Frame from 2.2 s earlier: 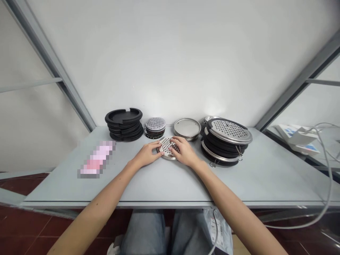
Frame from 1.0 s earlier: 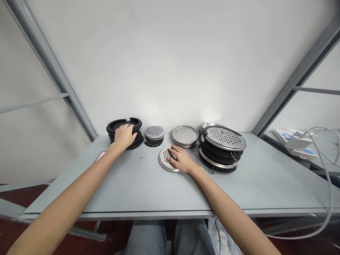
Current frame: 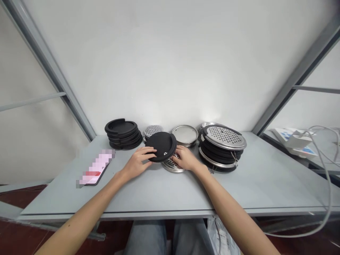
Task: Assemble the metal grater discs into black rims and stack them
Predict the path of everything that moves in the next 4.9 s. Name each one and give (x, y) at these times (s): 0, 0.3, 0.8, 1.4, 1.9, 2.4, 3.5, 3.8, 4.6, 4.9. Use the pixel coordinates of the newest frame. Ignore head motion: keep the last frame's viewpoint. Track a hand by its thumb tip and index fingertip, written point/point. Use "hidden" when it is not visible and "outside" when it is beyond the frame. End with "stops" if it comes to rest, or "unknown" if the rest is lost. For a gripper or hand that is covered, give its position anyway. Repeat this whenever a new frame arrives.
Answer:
perforated steel disc with metal edge: (174, 162) (178, 162) (180, 163) (183, 158) (177, 161) (177, 162) (169, 154) (167, 155) (168, 158) (165, 159)
black round rim holder: (160, 147) (152, 152) (155, 158) (154, 159) (146, 160) (149, 161) (151, 163) (153, 163) (155, 162) (156, 164)
left hand: (154, 160)/(158, 157) (149, 165)/(151, 158) (149, 170)/(151, 162) (146, 159)/(148, 161) (134, 160)/(143, 156) (137, 159)/(144, 153) (148, 159)/(150, 150) (153, 157)/(156, 148) stops
right hand: (171, 156)/(170, 153) (174, 153)/(172, 152) (171, 160)/(165, 151) (163, 167)/(158, 156) (171, 158)/(171, 151) (172, 157)/(174, 149) (178, 141)/(177, 140) (174, 148)/(175, 144) (174, 152)/(176, 146) (171, 152)/(172, 147)

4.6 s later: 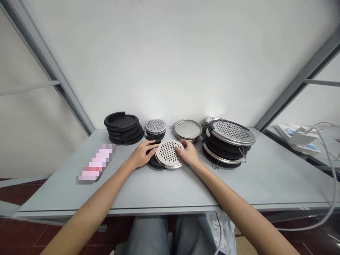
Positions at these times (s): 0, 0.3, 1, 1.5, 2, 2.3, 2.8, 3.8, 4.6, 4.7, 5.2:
perforated steel disc with metal edge: (171, 154) (168, 155) (166, 155) (162, 156) (164, 155) stops
left hand: (156, 149)/(160, 145) (157, 151)/(160, 145) (157, 172)/(159, 146) (157, 173)/(159, 144) (156, 171)/(155, 141) (157, 171)/(155, 141) (157, 170)/(155, 141) (156, 169)/(156, 144) (154, 165)/(151, 142) (155, 165)/(153, 142) (157, 169)/(157, 146)
right hand: (176, 147)/(179, 141) (174, 147)/(175, 142) (170, 152)/(171, 142) (165, 150)/(163, 144) (172, 168)/(168, 144) (173, 169)/(170, 143) (171, 168)/(170, 142) (170, 169)/(169, 143) (171, 165)/(169, 144) stops

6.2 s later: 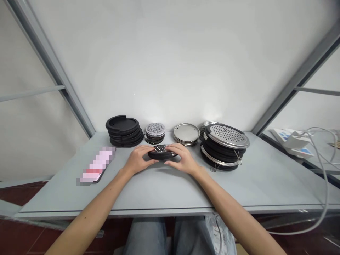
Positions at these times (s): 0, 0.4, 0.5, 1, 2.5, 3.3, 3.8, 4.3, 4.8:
perforated steel disc with metal edge: (162, 149) (166, 143) (166, 142) (162, 151) (232, 111) (228, 125) stops
black round rim holder: (162, 154) (166, 150) (166, 149) (163, 156) (232, 117) (228, 131) stops
left hand: (157, 160)/(156, 150) (154, 155)/(157, 147) (154, 154)/(157, 147) (158, 161)/(160, 153) (146, 148)/(149, 152) (147, 148)/(149, 153) (147, 148)/(149, 153) (149, 150)/(150, 154) (150, 151)/(150, 155)
right hand: (166, 163)/(165, 149) (174, 149)/(172, 144) (176, 147)/(173, 143) (166, 160)/(163, 145) (235, 128)/(235, 115) (234, 139)/(229, 132) (231, 141)/(227, 133) (230, 144)/(228, 130) (171, 147)/(171, 137)

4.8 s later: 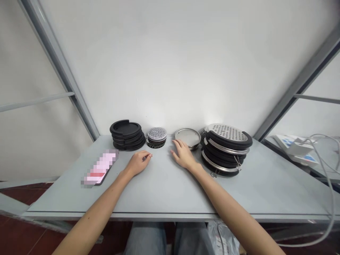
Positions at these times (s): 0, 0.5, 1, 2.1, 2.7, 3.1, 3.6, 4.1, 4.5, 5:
shallow round metal tray: (188, 137) (187, 137) (188, 137) (187, 137) (180, 134) (170, 141) (161, 157) (162, 161) stops
left hand: (151, 155)/(152, 159) (151, 155)/(152, 159) (152, 155)/(152, 159) (151, 156)/(152, 159) (151, 156)/(152, 158) (150, 152)/(150, 144) (149, 152)/(153, 153) (153, 163)/(156, 157) (157, 170)/(159, 159) (157, 165)/(157, 154)
right hand: (172, 151)/(172, 141) (178, 149)/(177, 141) (183, 145)/(180, 141) (183, 146)/(182, 142) (182, 145)/(177, 144) (177, 149)/(173, 149) (170, 163)/(168, 163) (168, 172)/(163, 170) (173, 155)/(171, 153) (172, 157)/(171, 154)

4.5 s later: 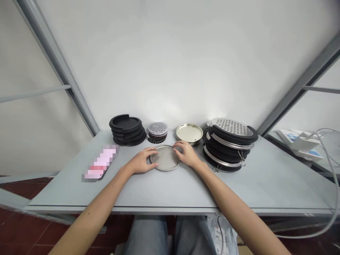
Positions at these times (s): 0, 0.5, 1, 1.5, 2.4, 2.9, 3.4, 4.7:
thin perforated grater disc: (157, 127) (157, 127) (157, 127) (157, 127) (157, 128) (165, 132) (171, 141) (168, 149)
left hand: (158, 165)/(160, 155) (158, 161)/(158, 149) (157, 151)/(158, 144) (161, 142)/(161, 135) (158, 138)/(158, 129) (164, 144)/(167, 133) (172, 155)/(175, 142) (157, 148)/(158, 146)
right hand: (174, 150)/(172, 148) (173, 152)/(172, 149) (176, 149)/(175, 150) (175, 151)/(174, 150) (175, 153)/(173, 150) (180, 142)/(179, 137) (186, 135)/(178, 137) (177, 145)/(176, 143)

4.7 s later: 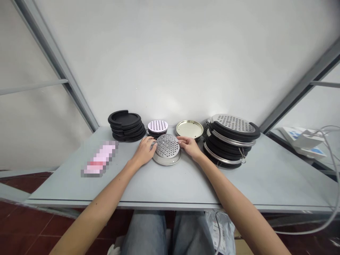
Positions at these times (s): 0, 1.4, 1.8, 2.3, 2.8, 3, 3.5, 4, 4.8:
thin perforated grater disc: (167, 146) (166, 152) stops
left hand: (156, 144)/(157, 142) (154, 147)/(152, 150) (162, 155)/(161, 145) (165, 163)/(163, 147) stops
right hand: (176, 142)/(175, 139) (176, 143)/(173, 142) (175, 145)/(173, 143) (175, 147)/(172, 147) stops

